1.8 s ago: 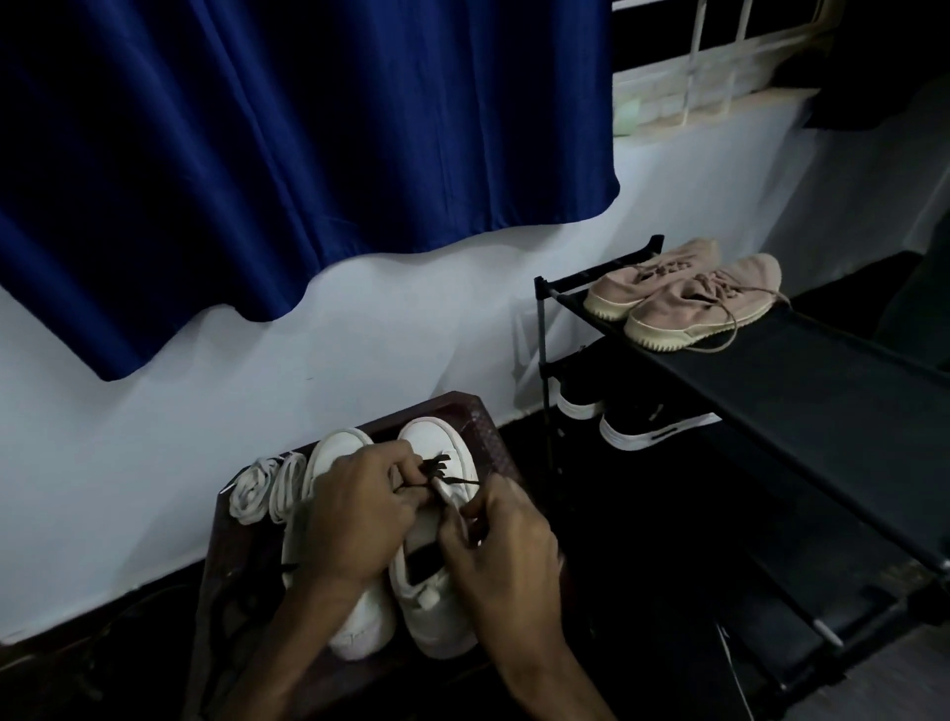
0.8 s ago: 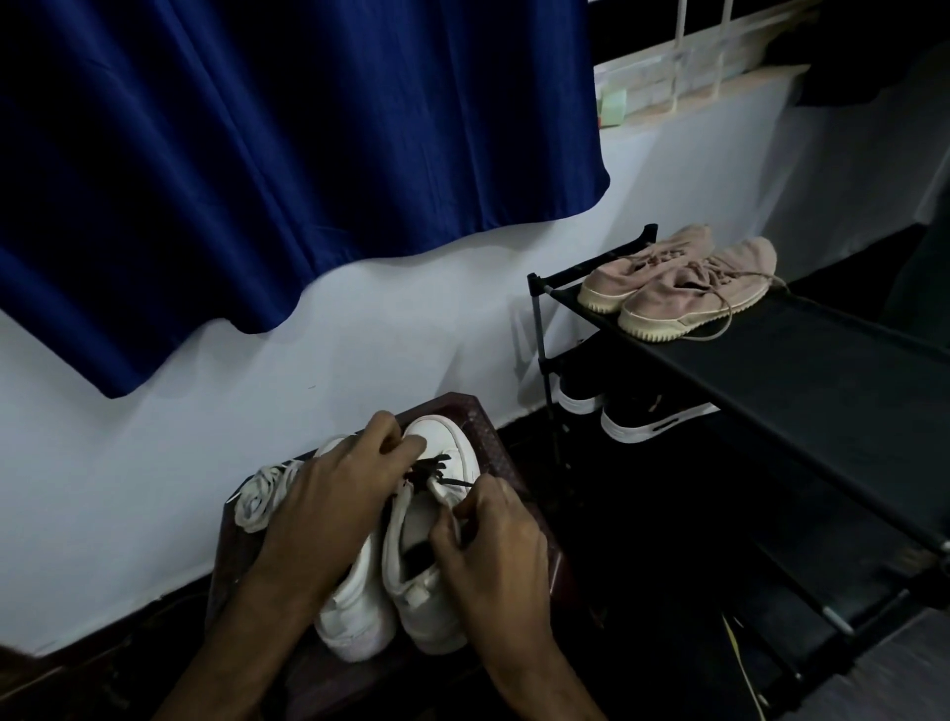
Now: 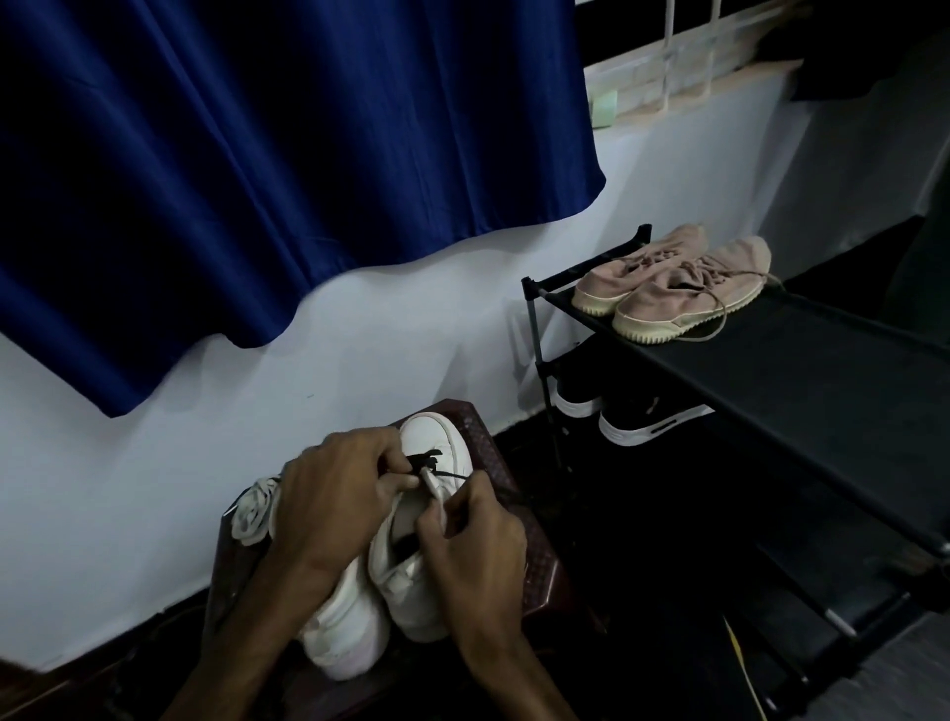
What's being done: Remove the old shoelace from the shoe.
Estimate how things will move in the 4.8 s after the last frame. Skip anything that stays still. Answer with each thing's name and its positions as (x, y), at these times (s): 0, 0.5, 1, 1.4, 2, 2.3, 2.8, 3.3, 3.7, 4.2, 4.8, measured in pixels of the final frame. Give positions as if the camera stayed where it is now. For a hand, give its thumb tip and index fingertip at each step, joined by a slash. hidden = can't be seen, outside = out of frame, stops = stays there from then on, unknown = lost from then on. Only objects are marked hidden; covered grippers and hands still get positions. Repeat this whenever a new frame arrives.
black shoelace: (423, 465) (424, 461) (397, 462) (410, 461) (386, 477) (393, 471) (393, 477) (412, 469) (395, 473) (382, 480) (381, 489)
left hand: (419, 472)/(399, 468) (412, 473)/(425, 438) (271, 416)/(290, 418) (368, 464)/(385, 437) (212, 421)/(200, 445) (351, 488)/(334, 467) (397, 484)/(388, 469) (382, 461)/(376, 463) (407, 492)/(387, 501) (386, 526)/(388, 551) (411, 522)/(405, 538)
right hand: (426, 506)/(450, 515) (423, 500)/(447, 508) (424, 498)/(446, 503) (425, 498)/(449, 505) (427, 495)/(448, 502) (429, 494)/(462, 497) (415, 491)/(405, 476) (476, 412)/(474, 424) (417, 469)/(399, 450) (406, 485)/(410, 484) (428, 493)/(401, 484)

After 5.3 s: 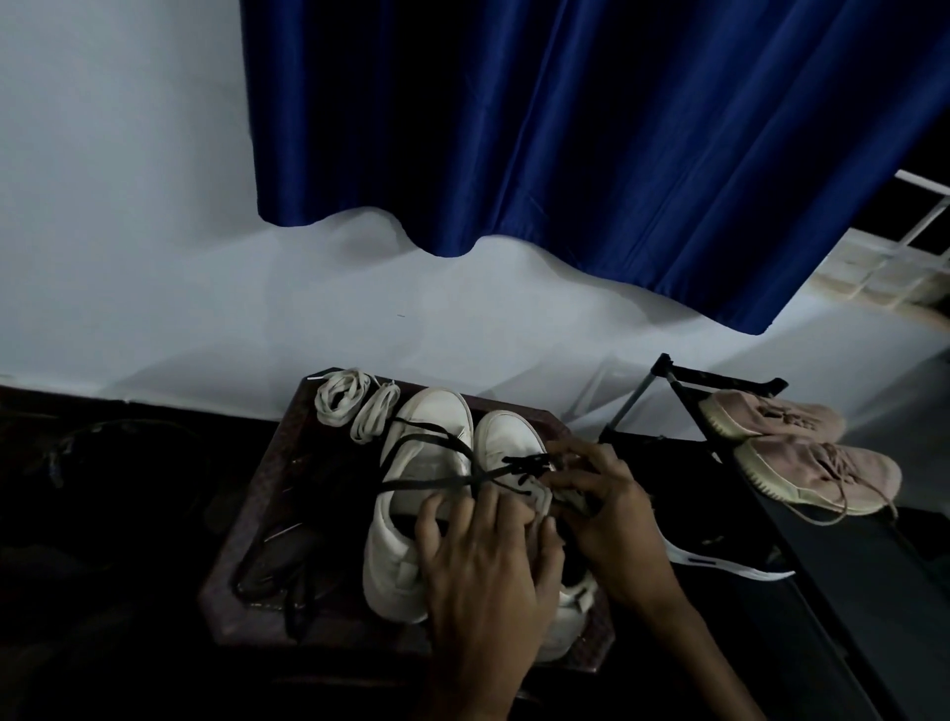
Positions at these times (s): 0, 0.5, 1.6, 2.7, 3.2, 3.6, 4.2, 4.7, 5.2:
white sneaker: (531, 538) (557, 539) (542, 539) (545, 541) (551, 541) (548, 539) (572, 535) (564, 535) (562, 536)
black shoelace: (511, 470) (520, 473) (514, 443) (508, 443) (548, 468) (538, 459) (555, 469) (550, 465) (542, 466)
left hand: (545, 524)/(523, 534) (544, 534)/(525, 543) (412, 296)/(430, 336) (347, 460)/(324, 466) (543, 429)/(536, 400) (573, 546)/(550, 530) (556, 543)/(544, 545) (596, 588)/(562, 523) (584, 545)/(550, 533)
right hand: (544, 508)/(531, 485) (568, 503)/(576, 510) (560, 482)/(549, 493) (559, 484)/(550, 493) (580, 473)/(571, 486) (570, 482)/(560, 487) (584, 507)/(594, 527) (574, 505)/(565, 505) (570, 510)/(556, 500)

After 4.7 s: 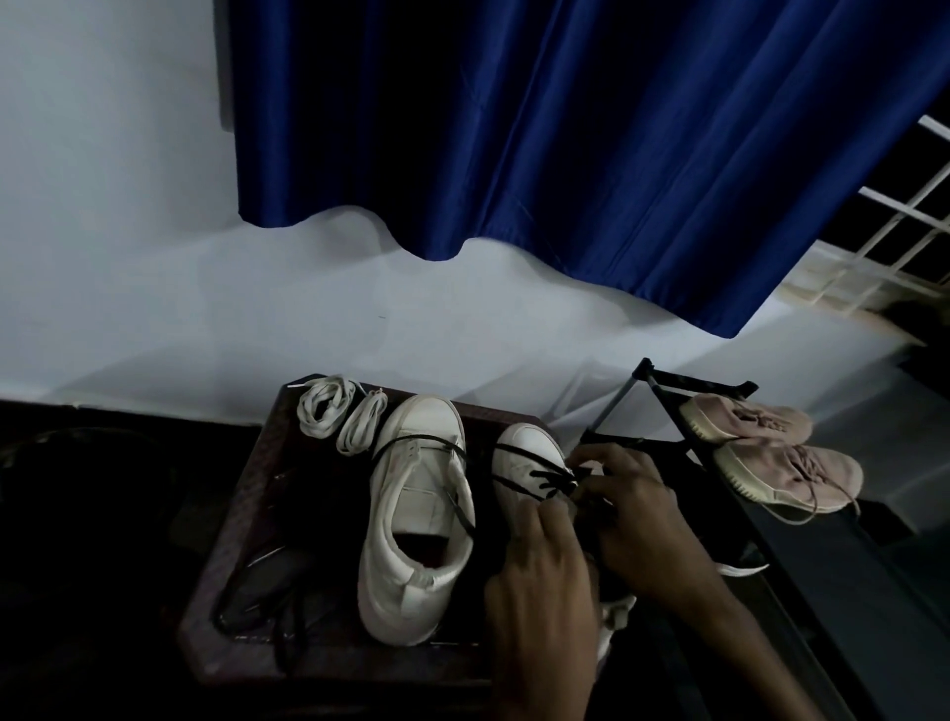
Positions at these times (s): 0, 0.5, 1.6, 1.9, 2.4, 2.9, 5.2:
left hand: (593, 599)/(560, 535) (585, 559)/(551, 547) (579, 554)/(553, 535) (578, 555)/(551, 531) (577, 561)/(555, 532) (575, 553)/(553, 535) unknown
right hand: (571, 516)/(563, 517) (569, 523)/(554, 512) (575, 511)/(552, 507) (568, 530)/(566, 535) (563, 514)/(571, 527) (626, 545)/(597, 523) unknown

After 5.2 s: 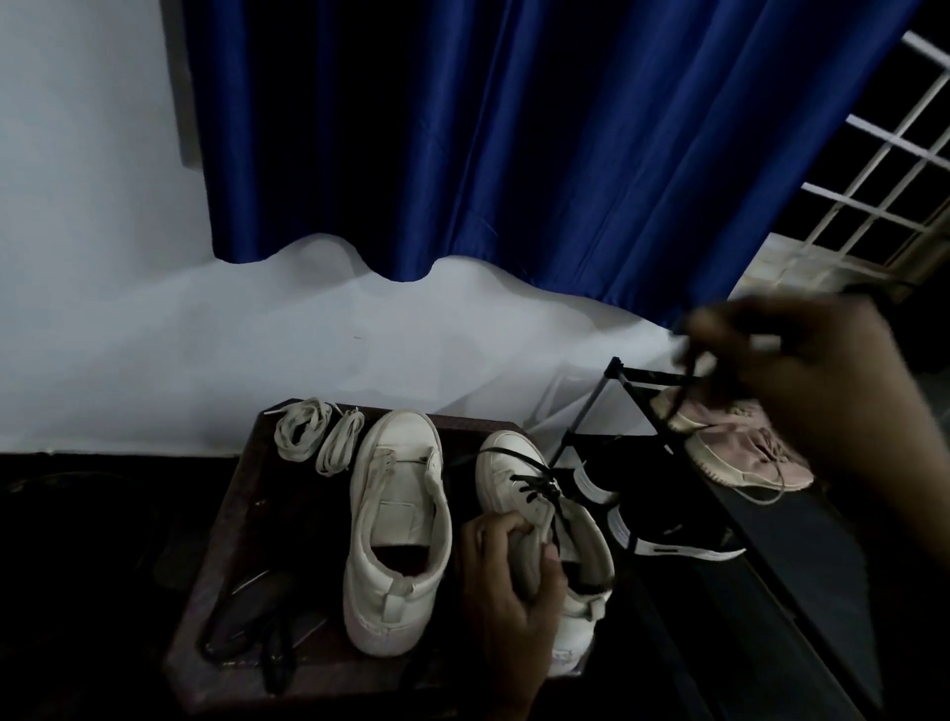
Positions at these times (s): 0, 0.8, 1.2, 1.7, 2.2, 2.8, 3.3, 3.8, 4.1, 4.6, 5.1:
white sneaker: hidden hidden (569, 557) (563, 575) (568, 574) (557, 574) (556, 573) (559, 576) (556, 575) (548, 576) (554, 570)
black shoelace: hidden hidden (546, 483) (571, 505) (544, 500) (550, 501) (572, 508) (561, 508) (559, 506) (548, 508) (547, 497)

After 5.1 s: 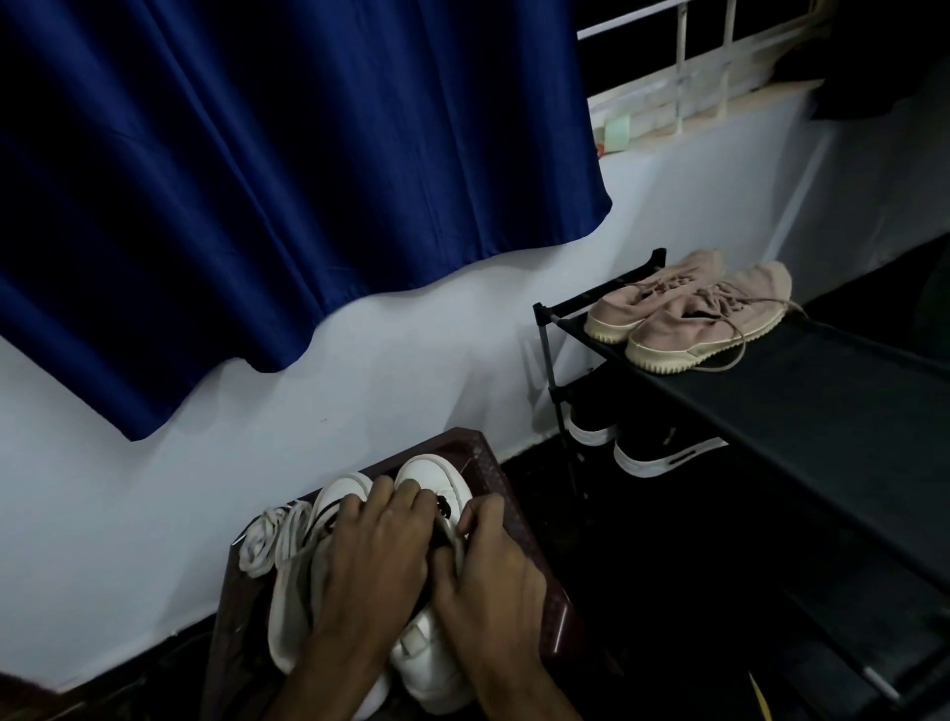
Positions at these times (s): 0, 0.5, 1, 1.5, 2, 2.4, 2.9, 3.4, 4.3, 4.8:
white sneaker: (436, 583) (426, 578) (435, 583) (432, 582) (424, 584) (420, 587) (439, 584) (432, 582) (430, 583) (416, 590)
black shoelace: (441, 505) (396, 513) (441, 510) (427, 513) (394, 523) (372, 531) (388, 533) (362, 513) (385, 512) (387, 518)
left hand: (414, 539)/(420, 531) (252, 506)/(252, 525) (432, 541)/(425, 535) (410, 540)/(409, 551) (310, 590)/(306, 588) (263, 637)/(250, 611) (455, 585)/(416, 583) (423, 571)/(405, 548) (404, 569)/(408, 566) (415, 572)/(407, 580)
right hand: (434, 535)/(462, 530) (440, 526)/(467, 531) (440, 538)/(472, 529) (415, 547)/(421, 525) (427, 569)/(427, 554) (426, 560)/(438, 551) (430, 526)/(424, 491) (415, 455)/(400, 470) (411, 504)/(415, 506) (430, 520)/(418, 514)

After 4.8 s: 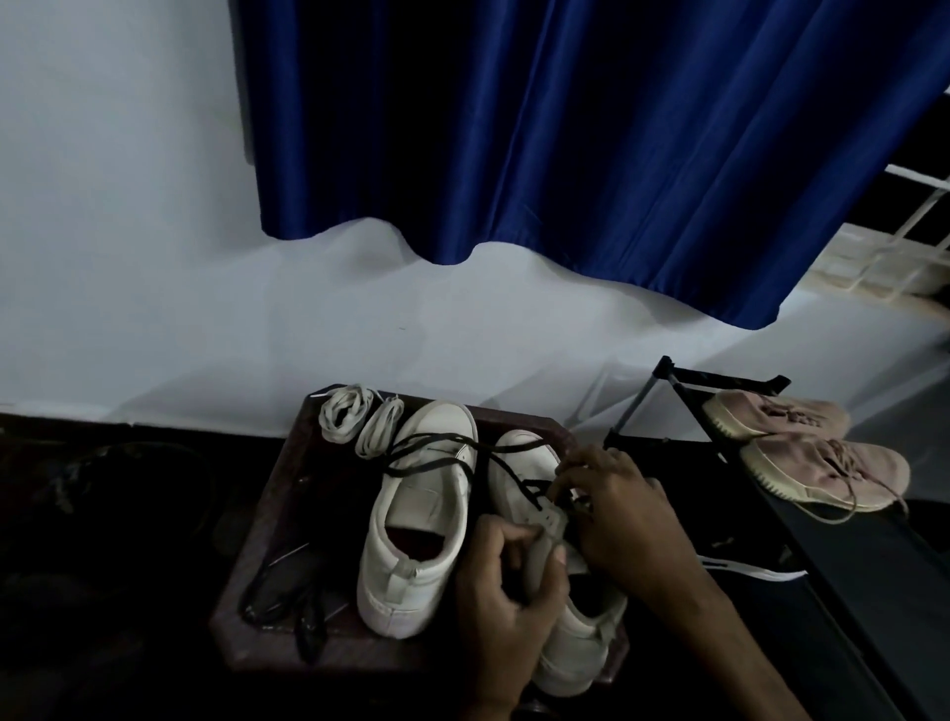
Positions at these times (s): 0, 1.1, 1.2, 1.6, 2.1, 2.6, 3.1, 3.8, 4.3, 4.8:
white sneaker: (552, 562) (552, 565) (553, 566) (562, 567) (566, 571) (574, 573) (568, 573) (570, 573) stops
black shoelace: (512, 473) (511, 474) (513, 474) (529, 480) (545, 489) (566, 499) (557, 496) (564, 494) (588, 518) (582, 506)
left hand: (562, 546)/(541, 547) (553, 549)/(534, 556) (551, 551)/(531, 556) (556, 549)/(547, 520) (557, 548)/(551, 516) (551, 545)/(548, 506) (557, 550)/(548, 517) (564, 547)/(556, 518) (561, 546)/(554, 510) (572, 556)/(566, 533)
right hand: (558, 500)/(544, 487) (551, 514)/(543, 513) (555, 514)/(554, 518) (554, 517)/(544, 506) (555, 531)/(559, 531) (607, 550)/(594, 557) (572, 522)/(558, 522) (563, 508)/(572, 537) (602, 530)/(599, 553) (573, 541)/(575, 535)

